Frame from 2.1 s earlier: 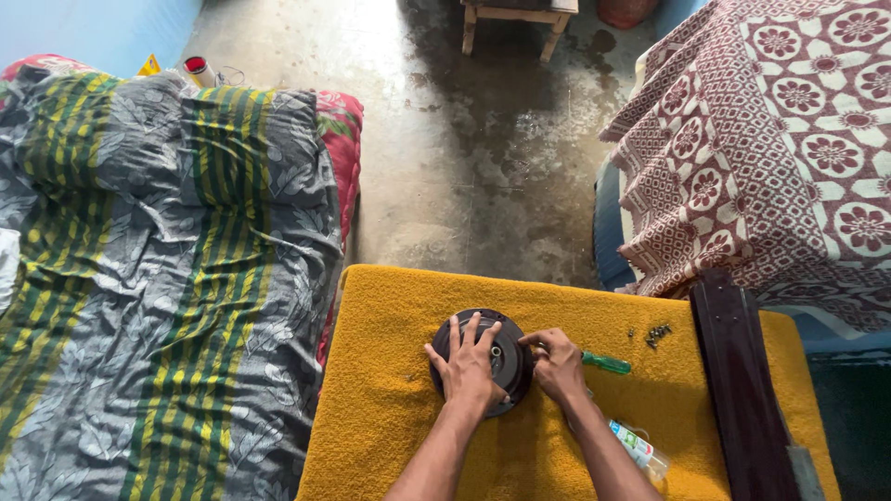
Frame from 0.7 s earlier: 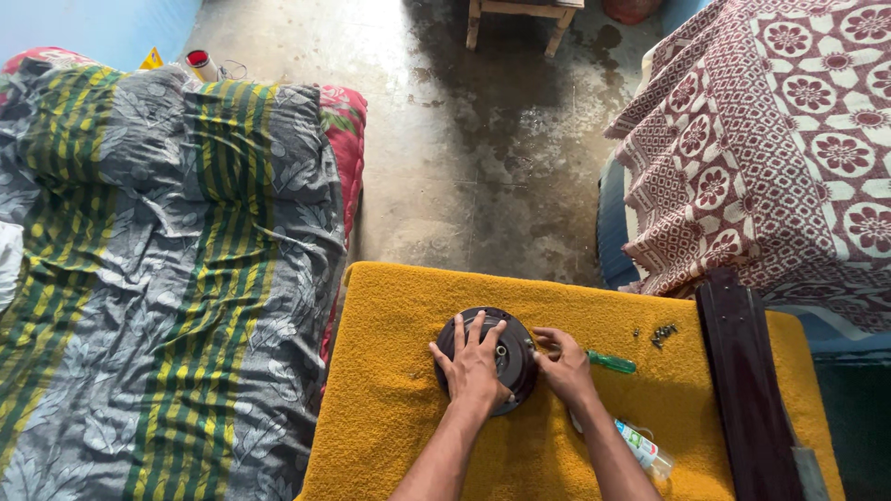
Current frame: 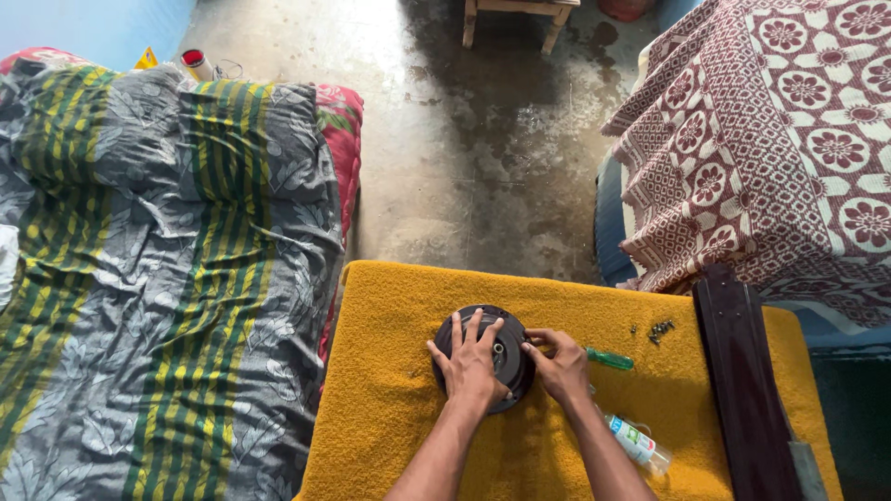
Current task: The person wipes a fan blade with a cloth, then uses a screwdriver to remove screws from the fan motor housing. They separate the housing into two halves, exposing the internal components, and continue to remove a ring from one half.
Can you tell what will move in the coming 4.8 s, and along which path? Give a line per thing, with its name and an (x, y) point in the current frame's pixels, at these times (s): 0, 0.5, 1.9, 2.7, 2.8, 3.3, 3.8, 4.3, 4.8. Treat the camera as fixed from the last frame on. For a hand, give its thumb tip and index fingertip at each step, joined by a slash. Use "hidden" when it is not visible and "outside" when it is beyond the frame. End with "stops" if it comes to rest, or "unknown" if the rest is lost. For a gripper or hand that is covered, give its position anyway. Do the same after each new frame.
left hand: (504, 399)/(499, 323) (509, 402)/(499, 322) (445, 335)/(442, 314) (457, 344)/(441, 321) (443, 346)/(437, 331) (448, 346)/(450, 325) (445, 353)/(439, 340) (449, 358)/(436, 350) (484, 393)/(438, 337)
right hand: (525, 346)/(530, 330) (610, 340)/(612, 334) (530, 335)/(522, 316) (529, 345)/(532, 321) (537, 353)/(542, 333) (476, 430)/(498, 329) (535, 366)/(541, 360) (534, 367)/(541, 367) (573, 370)/(573, 346)

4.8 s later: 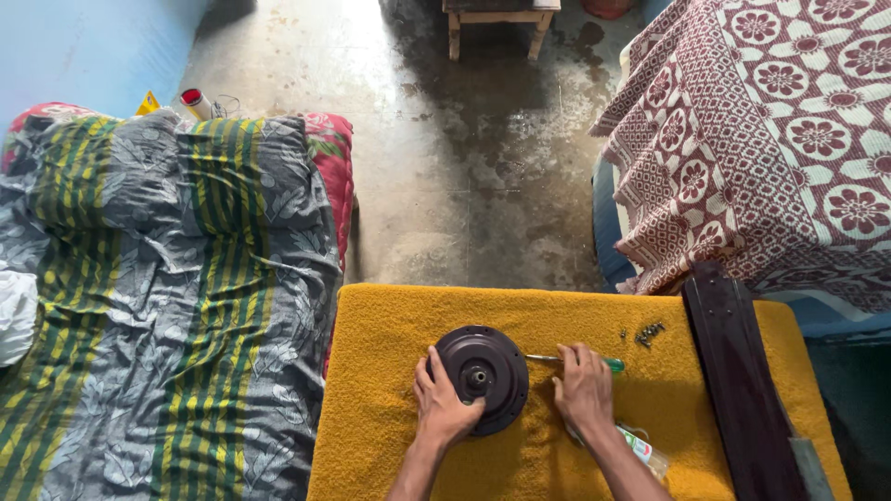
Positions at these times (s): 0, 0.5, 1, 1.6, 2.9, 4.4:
dark motor housing half with shaft and copper coils: (479, 379) (476, 374) (478, 379) (481, 378) (478, 364) (465, 367)
dark motor housing half with pink ring: hidden hidden hidden (472, 366) (473, 346) (473, 353)
green-handled screwdriver: (575, 362) (538, 349) (524, 347) (520, 350) (548, 328) (534, 381)
left hand: (473, 398)/(426, 346) (452, 361)/(434, 360) (470, 373)/(436, 364) (479, 395)/(456, 373) (478, 388)/(472, 332) (509, 377)/(443, 327)
right hand: (562, 369)/(561, 345) (542, 348)/(539, 351) (520, 347)/(523, 342) (518, 353)/(510, 337) (534, 333)/(513, 339) (510, 377)/(509, 376)

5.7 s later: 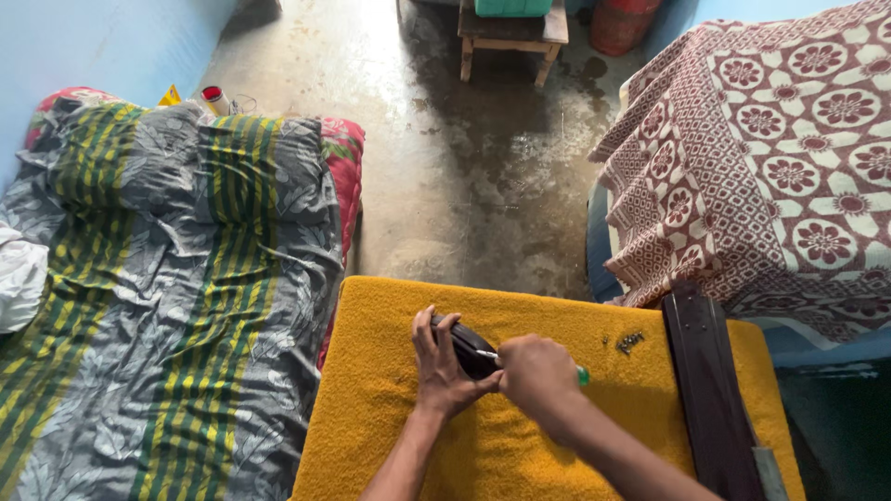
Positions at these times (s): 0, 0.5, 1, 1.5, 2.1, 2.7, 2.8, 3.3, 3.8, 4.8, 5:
dark motor housing half with shaft and copper coils: (468, 352) (472, 342) (474, 338) (462, 351) (462, 352) (466, 349) (468, 347) (479, 343) (483, 348) stops
green-handled screwdriver: (532, 365) (530, 364) (522, 350) (507, 347) (515, 355) hidden hidden hidden hidden hidden hidden
left hand: (506, 369)/(455, 314) (505, 357)/(463, 309) (510, 359)/(468, 302) (494, 375)/(453, 313) (490, 377)/(453, 310) (496, 381)/(441, 300) (497, 384)/(447, 301) (474, 335)/(449, 294) (441, 331)/(438, 335) (448, 338)/(435, 333) (450, 346)/(436, 344)
right hand: (509, 368)/(513, 368) (509, 366)/(511, 360) (507, 360)/(513, 354) (502, 368)/(511, 362) (525, 365)/(515, 358) (479, 331)/(475, 317) (483, 329)/(480, 318) (502, 315)/(492, 312) (527, 326)/(504, 329) (522, 331)/(521, 319) (520, 330)/(524, 318)

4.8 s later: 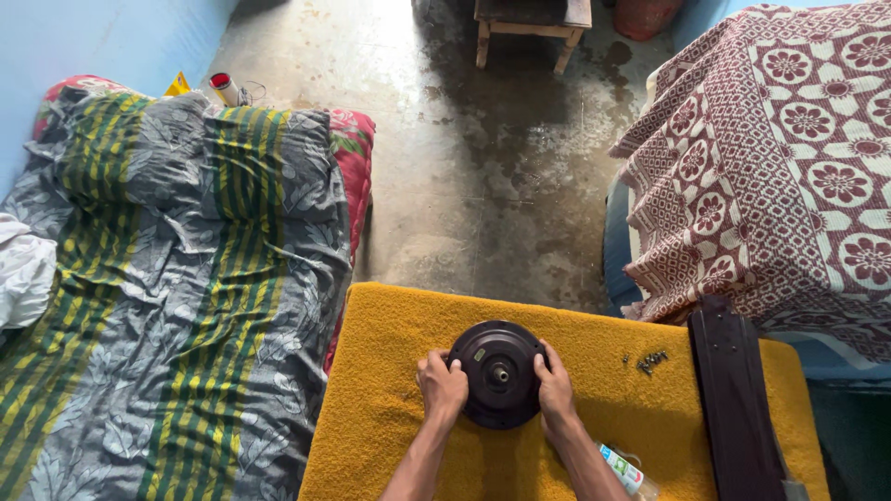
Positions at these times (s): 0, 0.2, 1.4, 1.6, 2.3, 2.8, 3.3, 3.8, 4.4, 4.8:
dark motor housing half with shaft and copper coils: (498, 373) (498, 377) (499, 378) (494, 377) (491, 381) stops
left hand: (457, 359)/(444, 352) (459, 368)/(444, 364) (461, 372)/(446, 354) (457, 369)/(443, 352) (480, 376)/(439, 350) (483, 370)/(443, 355) (478, 375)/(431, 364) (477, 420)/(435, 356) (459, 441)/(467, 340) (468, 436)/(476, 340)
right hand: (536, 353)/(535, 339) (534, 353)/(539, 338) (543, 366)/(548, 371) (542, 363)/(549, 368) (531, 377)/(545, 380) (529, 380)/(545, 388) (530, 367)/(537, 374) (520, 408)/(537, 374) (495, 442)/(509, 348) (497, 440)/(512, 349)

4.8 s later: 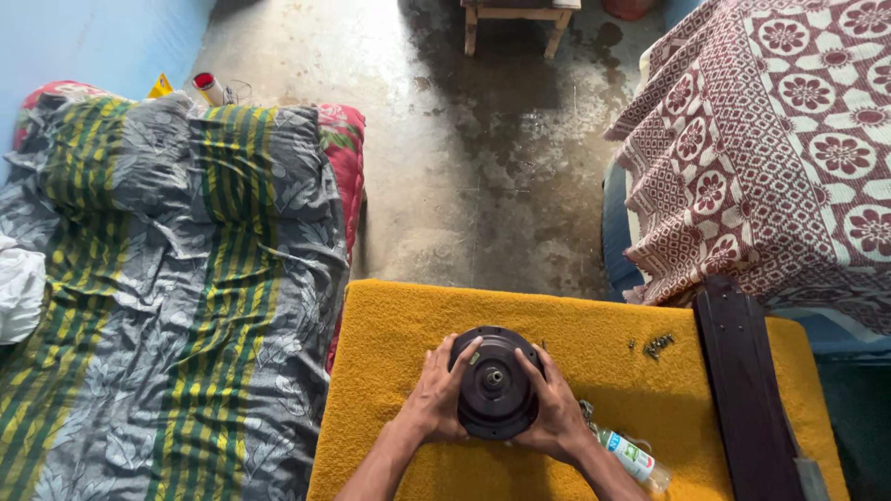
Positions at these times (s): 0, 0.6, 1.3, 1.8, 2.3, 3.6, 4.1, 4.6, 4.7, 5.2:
dark motor housing half with shaft and copper coils: (494, 380) (500, 369) (521, 353) (559, 377) (600, 364) (614, 357) (617, 353) (611, 360) stops
dark motor housing half with pink ring: hidden hidden (496, 381) (496, 381) (496, 381) (502, 379) (499, 377) (471, 379) (468, 380) (470, 373)
left hand: (475, 432)/(478, 335) (482, 422)/(482, 325) (500, 363)/(505, 343) (500, 355)/(506, 376) (527, 358)/(529, 358) (460, 387)/(435, 364) (463, 381)/(447, 371) (437, 376)/(425, 365) (432, 373)/(424, 365) (428, 378)/(429, 373)
right hand: (504, 434)/(515, 343) (515, 427)/(521, 331) (549, 352)/(549, 339) (614, 338)/(591, 363) (665, 351)/(629, 360) (627, 349)/(638, 361) (619, 364)/(676, 350) (540, 375)/(547, 361) (505, 379)/(508, 374) (446, 412)/(451, 398)

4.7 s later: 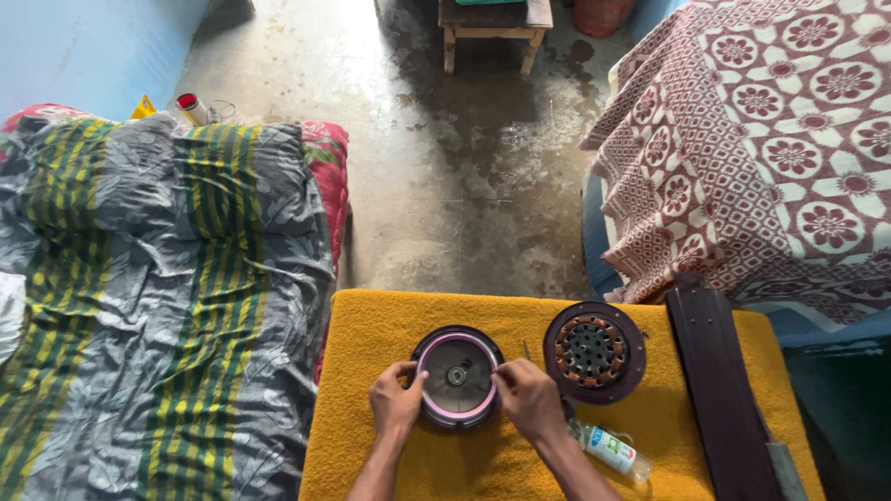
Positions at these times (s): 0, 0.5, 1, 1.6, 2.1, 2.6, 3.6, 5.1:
green-handled screwdriver: (532, 376) (532, 376) (532, 376) (532, 376) (536, 387) (534, 391) (548, 377) (544, 395)
left hand: (422, 374)/(414, 366) (419, 380)/(420, 376) (418, 376)/(420, 369) (417, 377)/(419, 374) (461, 396)/(409, 336) (468, 422)/(423, 339) (468, 427)/(431, 337) (461, 411)/(414, 346)
right hand: (493, 376)/(496, 371) (437, 412)/(441, 397) (440, 406)/(447, 396) (435, 411)/(444, 398) (537, 398)/(549, 375) (532, 403)/(529, 383) (534, 382)/(529, 376) (531, 397)/(531, 391)

